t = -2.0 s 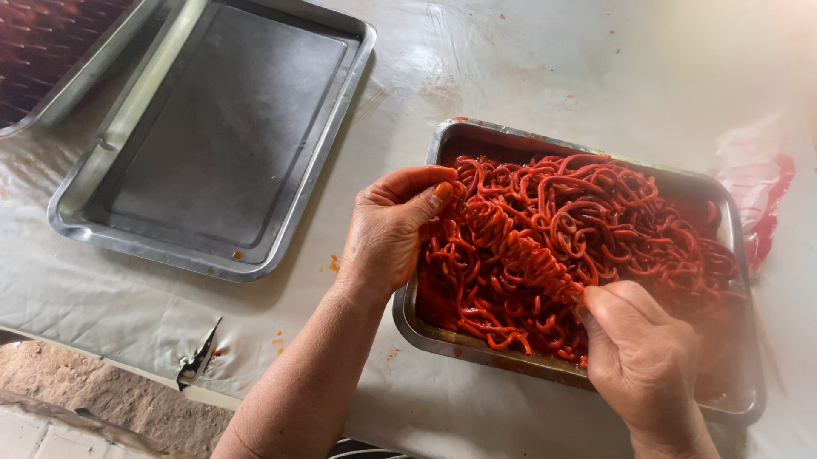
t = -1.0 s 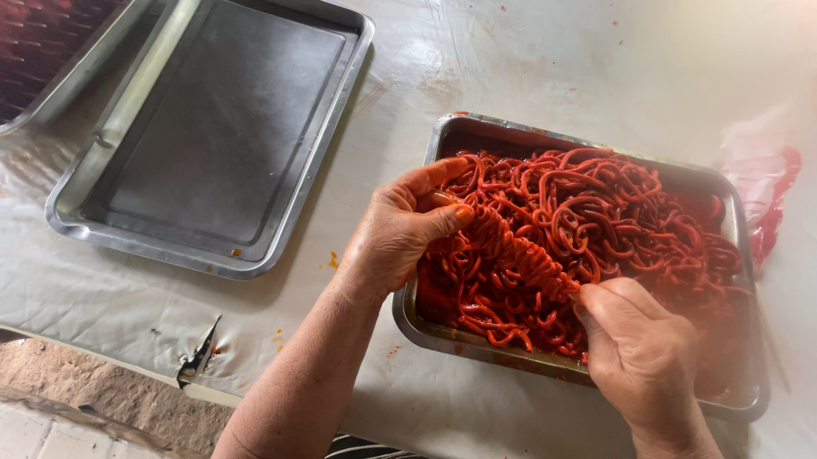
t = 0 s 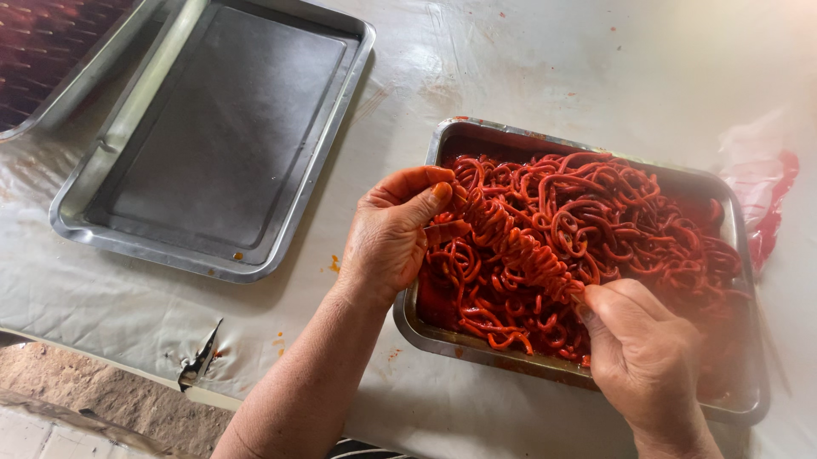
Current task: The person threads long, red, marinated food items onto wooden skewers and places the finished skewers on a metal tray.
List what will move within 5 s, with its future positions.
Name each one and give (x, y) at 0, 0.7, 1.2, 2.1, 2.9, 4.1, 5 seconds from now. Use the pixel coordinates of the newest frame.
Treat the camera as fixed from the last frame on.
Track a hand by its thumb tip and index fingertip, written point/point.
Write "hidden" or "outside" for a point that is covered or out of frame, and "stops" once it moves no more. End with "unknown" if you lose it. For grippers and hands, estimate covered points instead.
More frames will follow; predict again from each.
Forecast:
wooden skewer full of red marinated strands: (517, 246) (521, 246) (524, 239) (518, 245) (526, 244) (517, 252) (453, 250)
left hand: (441, 186)/(446, 176) (447, 192)/(459, 163) (447, 191)/(464, 177) (449, 199)/(451, 183) (460, 215)/(473, 212) (467, 203)/(477, 192) (452, 260)/(462, 254)
right hand: (585, 302)/(586, 292) (588, 308)/(592, 294) (597, 297)/(602, 289) (595, 299)/(593, 289) (587, 302)/(591, 292) (575, 304)/(573, 290) (552, 329)/(535, 311)

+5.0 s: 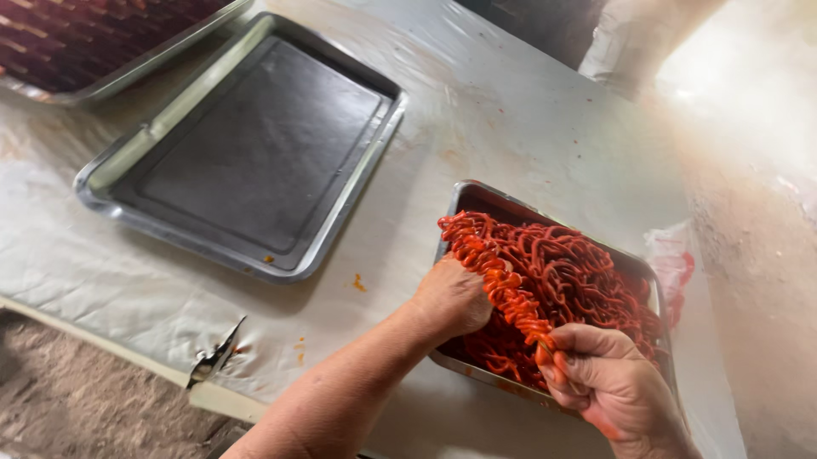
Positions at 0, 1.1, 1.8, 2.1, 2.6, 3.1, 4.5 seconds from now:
wooden skewer full of red marinated strands: (500, 283) (267, 243) (306, 236) stops
thin wooden skewer: hidden hidden (712, 393) (712, 393) (715, 366) (719, 363) outside
red marinated strand: hidden hidden hidden (565, 266) (559, 250) (551, 258) (601, 251)
left hand: (482, 293)/(489, 289) (516, 301)/(493, 276) (541, 296)/(554, 277) (541, 289)/(560, 265) (538, 268)/(553, 253) (550, 256)/(548, 243) (604, 256)/(607, 256)
right hand: (571, 358)/(558, 343) (339, 263)/(323, 266) (743, 351)/(756, 351) (749, 407)/(747, 394) (724, 399)/(716, 393) (725, 392)/(721, 390) outside

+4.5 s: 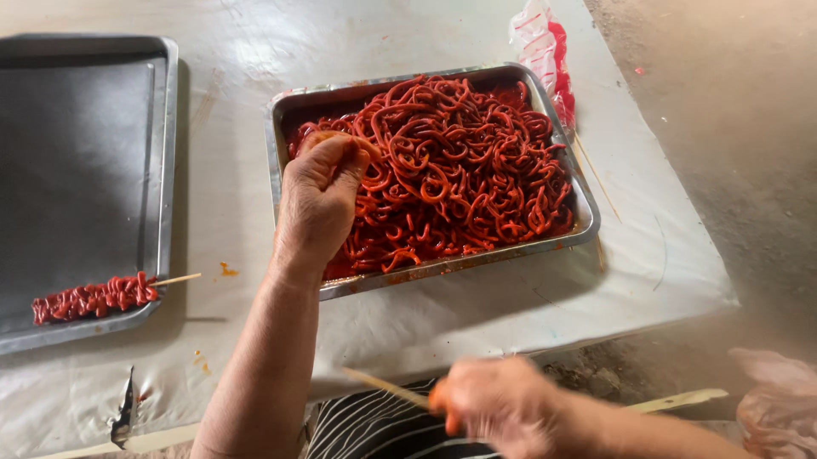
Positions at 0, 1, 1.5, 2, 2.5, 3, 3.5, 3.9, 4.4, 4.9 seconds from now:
thin wooden skewer: (398, 391) (388, 191) (383, 197) (395, 168) (378, 194) (383, 202) (379, 208) (375, 211) (378, 214) (383, 198)
red marinated strand: (361, 150) (350, 173) (356, 181) (358, 169) (348, 180) (359, 185) (351, 195) (348, 189) (354, 199) (356, 185)
left hand: (365, 154)/(372, 151) (343, 167)/(357, 162) (349, 168)/(367, 171) (355, 177)/(353, 169) (328, 169)/(345, 160) (341, 174)/(350, 167) (341, 180)/(345, 162) (327, 178)/(329, 163) (340, 184)/(338, 174) (341, 177)/(354, 197)
right hand: (448, 419)/(439, 417) (444, 213)/(428, 202) (431, 223)/(414, 212) (435, 208)/(427, 196) (428, 225)/(415, 215) (436, 231)/(417, 218) (428, 236)/(419, 227) (425, 234)/(413, 225) (437, 235)/(418, 225) (427, 230)/(421, 220)

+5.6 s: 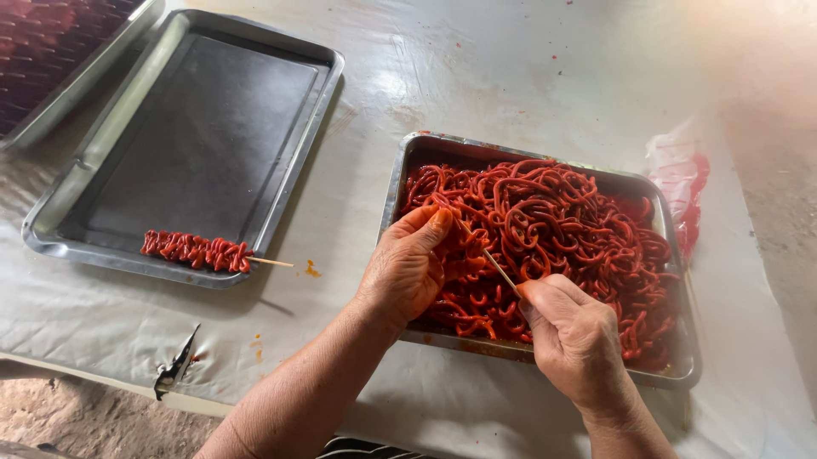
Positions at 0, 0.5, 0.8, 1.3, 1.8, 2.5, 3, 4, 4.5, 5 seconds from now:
thin wooden skewer: (489, 256) (489, 261) (487, 259) (483, 264) (481, 265) (480, 264) (505, 251) (492, 258) stops
red marinated strand: (465, 237) (464, 241) (468, 242) (462, 243) (456, 243) (464, 248) (489, 229) (472, 241) (470, 244) (472, 251)
left hand: (440, 210)/(457, 204) (448, 212)/(459, 210) (465, 224)/(472, 227) (450, 223)/(463, 207) (438, 221)/(443, 206) (468, 237)/(471, 220) (469, 244)/(480, 233) (443, 214)/(450, 210) (443, 214)/(444, 209) (452, 228)/(453, 222)

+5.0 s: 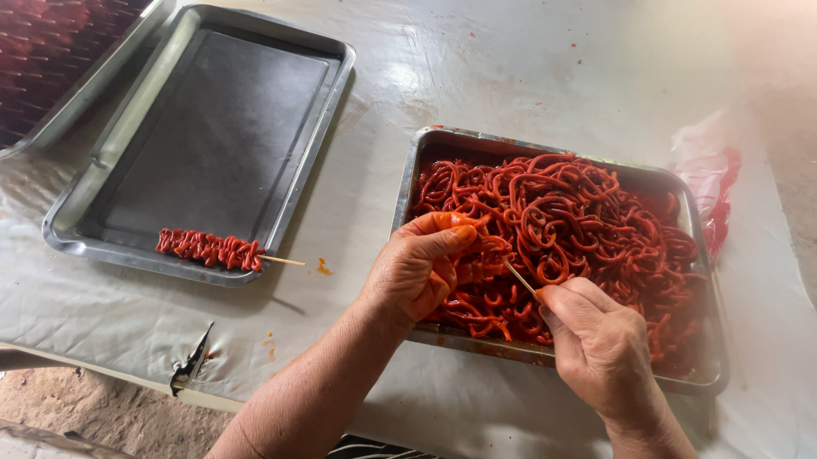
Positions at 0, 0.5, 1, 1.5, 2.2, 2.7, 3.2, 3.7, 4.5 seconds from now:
left hand: (464, 228)/(465, 221) (459, 231)/(475, 207) (448, 218)/(450, 206) (461, 232)/(460, 217) (463, 238)/(476, 227) (449, 214)/(459, 201) (456, 225)/(460, 211) (462, 226)/(467, 217) (464, 223)/(479, 219)
right hand: (548, 306)/(540, 292) (535, 312)/(535, 302) (535, 307)/(531, 296) (538, 310)/(531, 296) (543, 301)/(539, 288) (540, 305)/(536, 294) (543, 306)/(537, 293) (539, 305)/(536, 290) (527, 303)/(520, 291)

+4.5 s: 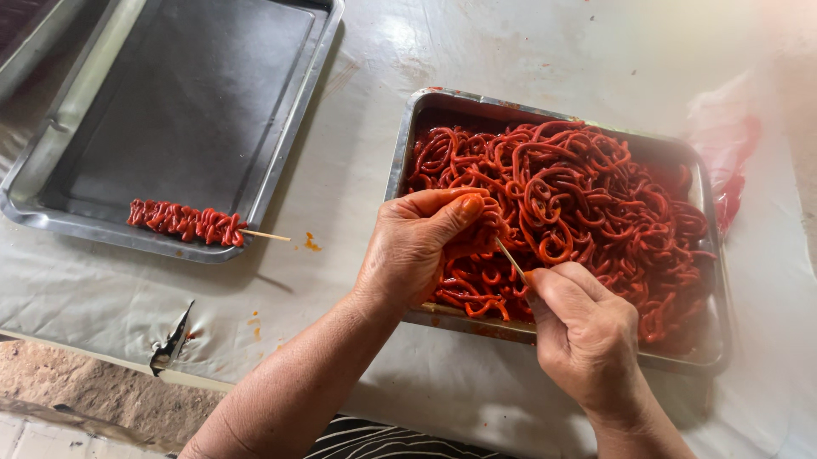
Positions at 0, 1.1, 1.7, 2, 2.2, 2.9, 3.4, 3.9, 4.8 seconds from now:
thin wooden skewer: (498, 241) (486, 217) (583, 183) (580, 188) (583, 188) (593, 184) (617, 178) (604, 179) (632, 175)
red marinated strand: (484, 222) (506, 238) (591, 215) (588, 215) (591, 214) (602, 214) (622, 208) (611, 207) (635, 203)
left hand: (469, 198)/(485, 194) (510, 246)/(514, 234) (426, 182)/(431, 169) (428, 227)/(429, 236) (449, 222)/(448, 223) (483, 182)/(485, 175) (467, 202)/(513, 141) (435, 155)/(444, 171) (479, 214)/(489, 183)
right hand: (533, 287)/(527, 274) (541, 279)/(530, 261) (605, 255)/(612, 248) (607, 258)/(613, 249) (611, 256)/(617, 248) (621, 255)/(624, 243) (634, 250)/(644, 239) (624, 248)/(634, 239) (649, 243)/(654, 238)

